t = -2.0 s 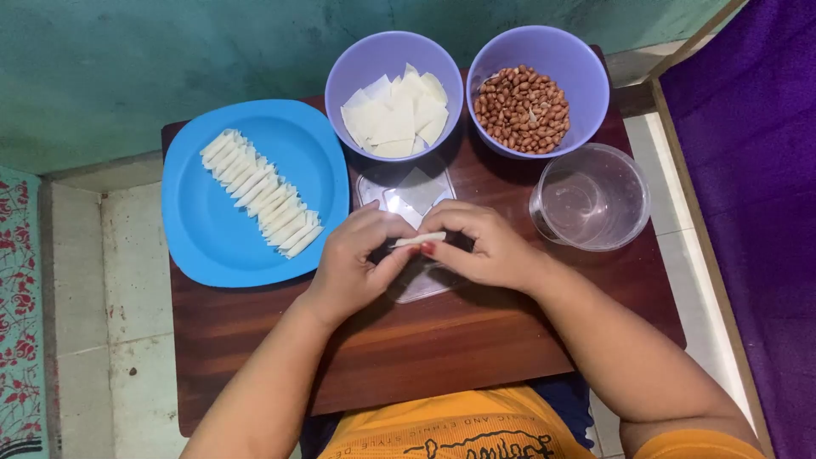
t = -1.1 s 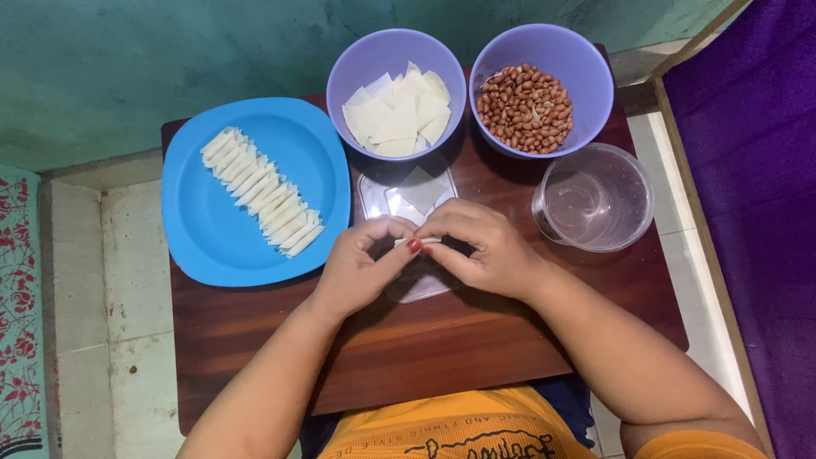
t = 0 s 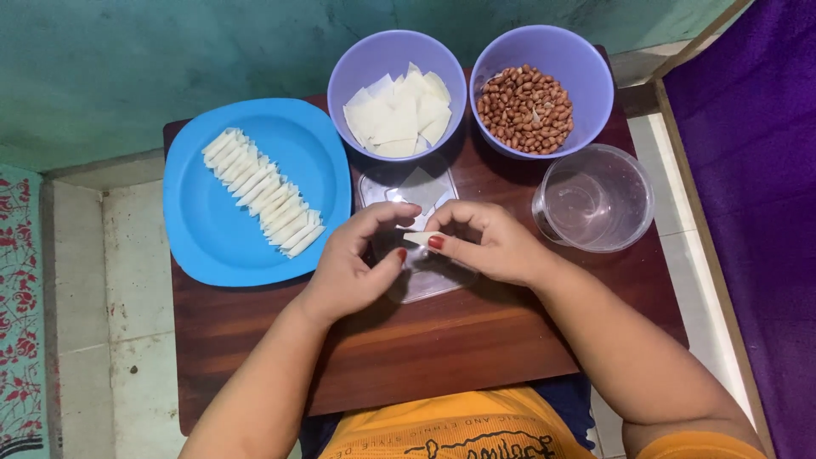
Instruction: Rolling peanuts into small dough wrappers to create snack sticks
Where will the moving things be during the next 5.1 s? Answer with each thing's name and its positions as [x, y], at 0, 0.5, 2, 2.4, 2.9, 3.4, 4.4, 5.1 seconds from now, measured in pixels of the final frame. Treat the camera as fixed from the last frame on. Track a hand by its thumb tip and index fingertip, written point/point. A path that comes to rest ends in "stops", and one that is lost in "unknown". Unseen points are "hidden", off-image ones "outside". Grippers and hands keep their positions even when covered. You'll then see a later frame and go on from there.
left hand: [406, 246]/[415, 208] [429, 253]/[431, 242] [425, 241]/[420, 220] [420, 248]/[412, 215] [421, 245]/[410, 211] [425, 246]/[415, 216] [420, 240]/[409, 210] [422, 252]/[414, 215]
right hand: [430, 241]/[426, 237] [429, 247]/[427, 261] [427, 242]/[419, 220] [437, 231]/[430, 213] [426, 251]/[426, 204] [433, 239]/[428, 199] [431, 238]/[426, 198] [434, 239]/[426, 207]

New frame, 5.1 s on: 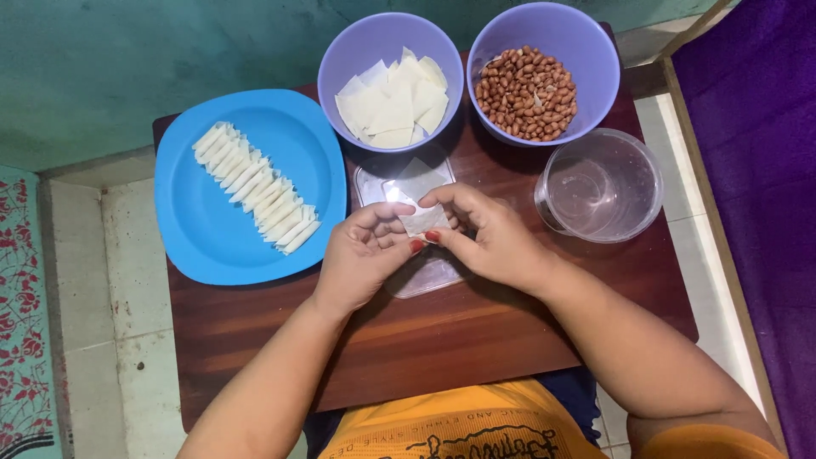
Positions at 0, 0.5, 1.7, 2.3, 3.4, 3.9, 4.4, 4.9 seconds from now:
left hand: [419, 247]/[410, 209] [422, 246]/[410, 211] [425, 252]/[417, 212] [426, 249]/[416, 210] [418, 238]/[401, 204] [415, 236]/[395, 202] [417, 237]/[396, 198] [419, 245]/[399, 197]
right hand: [431, 232]/[423, 200] [435, 230]/[422, 199] [435, 239]/[422, 195] [438, 232]/[434, 194] [433, 231]/[424, 228] [431, 231]/[423, 228] [427, 229]/[419, 206] [429, 238]/[430, 168]

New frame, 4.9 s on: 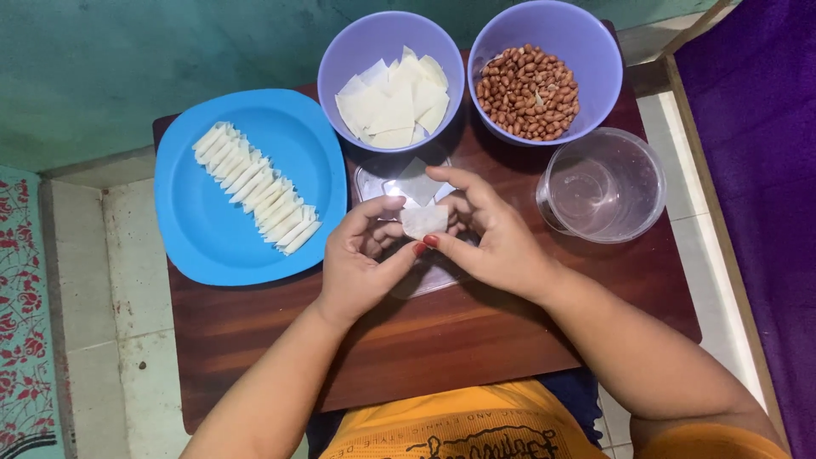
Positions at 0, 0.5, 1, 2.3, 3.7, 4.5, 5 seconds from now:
small white dough wrapper roll: [425, 221] [416, 228] [416, 228] [420, 230] [413, 236] hidden hidden
left hand: [421, 246]/[400, 198] [415, 242]/[395, 200] [423, 239]/[405, 205] [430, 248]/[430, 225] [426, 246]/[415, 222] [414, 258]/[424, 251] [266, 205]/[275, 194]
right hand: [430, 239]/[431, 168] [429, 242]/[420, 188] [422, 245]/[408, 199] [432, 240]/[423, 181] [428, 244]/[409, 201] [431, 249]/[398, 212] [417, 247]/[396, 209]

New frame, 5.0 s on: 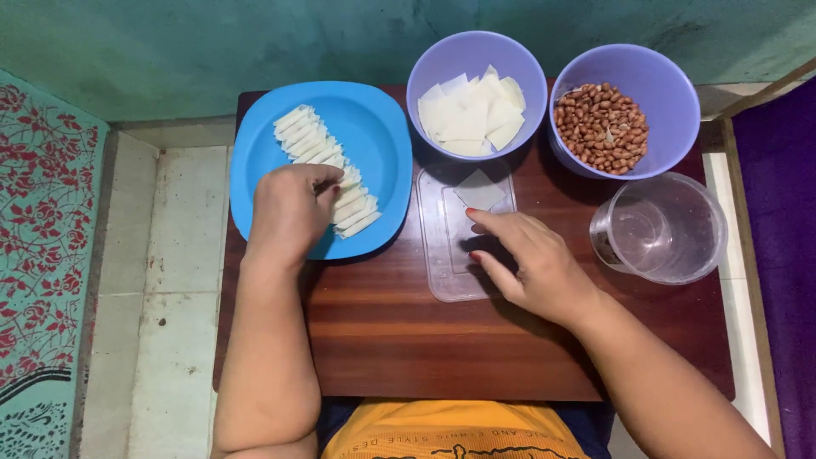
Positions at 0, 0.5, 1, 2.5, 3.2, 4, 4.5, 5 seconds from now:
small white square dough wrapper: [479, 191] [479, 191] [479, 191] [474, 207] [475, 227] stops
left hand: [332, 189]/[342, 180] [335, 194]/[346, 189] [334, 195]/[340, 192] [485, 269]/[478, 257] [485, 264]/[477, 250] [482, 263]/[481, 241] [482, 263]/[480, 239] [477, 263]/[480, 211]
right hand: [476, 252]/[466, 213] [474, 253]/[464, 233] [476, 253]/[466, 240] [517, 240]/[489, 225] [668, 214]/[643, 187] [601, 121]/[600, 115] [598, 119]/[595, 115] [617, 109]/[623, 105]

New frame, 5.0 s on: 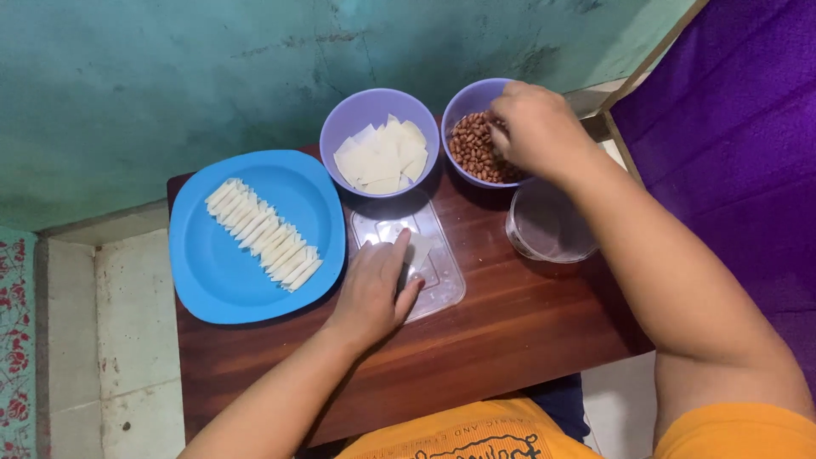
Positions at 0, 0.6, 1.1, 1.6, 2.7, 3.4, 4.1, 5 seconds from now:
pinch of red peanuts: [496, 124] [448, 194] [408, 253] hidden hidden hidden hidden hidden
left hand: [420, 280]/[410, 234] [415, 276]/[412, 240] [401, 268]/[409, 246] [399, 268]/[408, 246] [405, 265]/[408, 261] stops
right hand: [497, 128]/[501, 123] [423, 264]/[422, 258] [419, 257]/[417, 255] [417, 260]/[419, 258] [412, 265]/[413, 261] [417, 263]/[416, 259] stops

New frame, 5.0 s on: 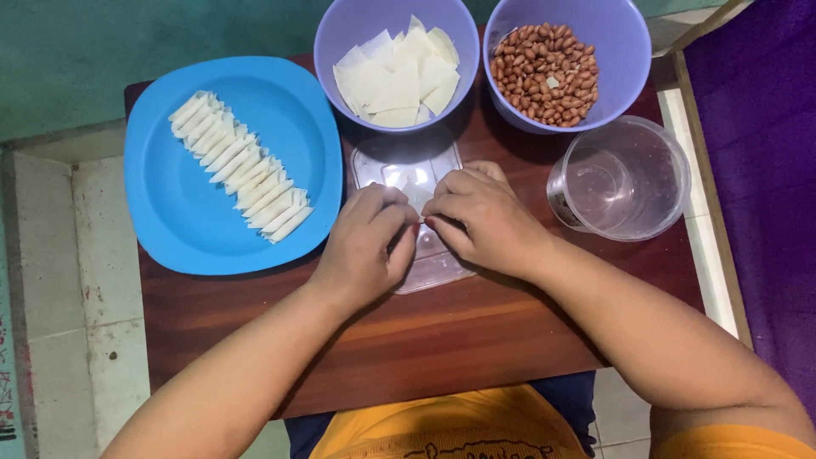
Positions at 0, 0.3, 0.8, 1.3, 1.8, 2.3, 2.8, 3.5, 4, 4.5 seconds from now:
right hand: [433, 221]/[430, 217] [433, 219]/[430, 217] [449, 209]/[435, 212] [448, 209]/[434, 212] [441, 216]/[437, 212] [432, 216]/[436, 213] [442, 211]/[435, 208] [453, 214]/[443, 217] [433, 219]/[441, 215] [433, 217]/[437, 213]

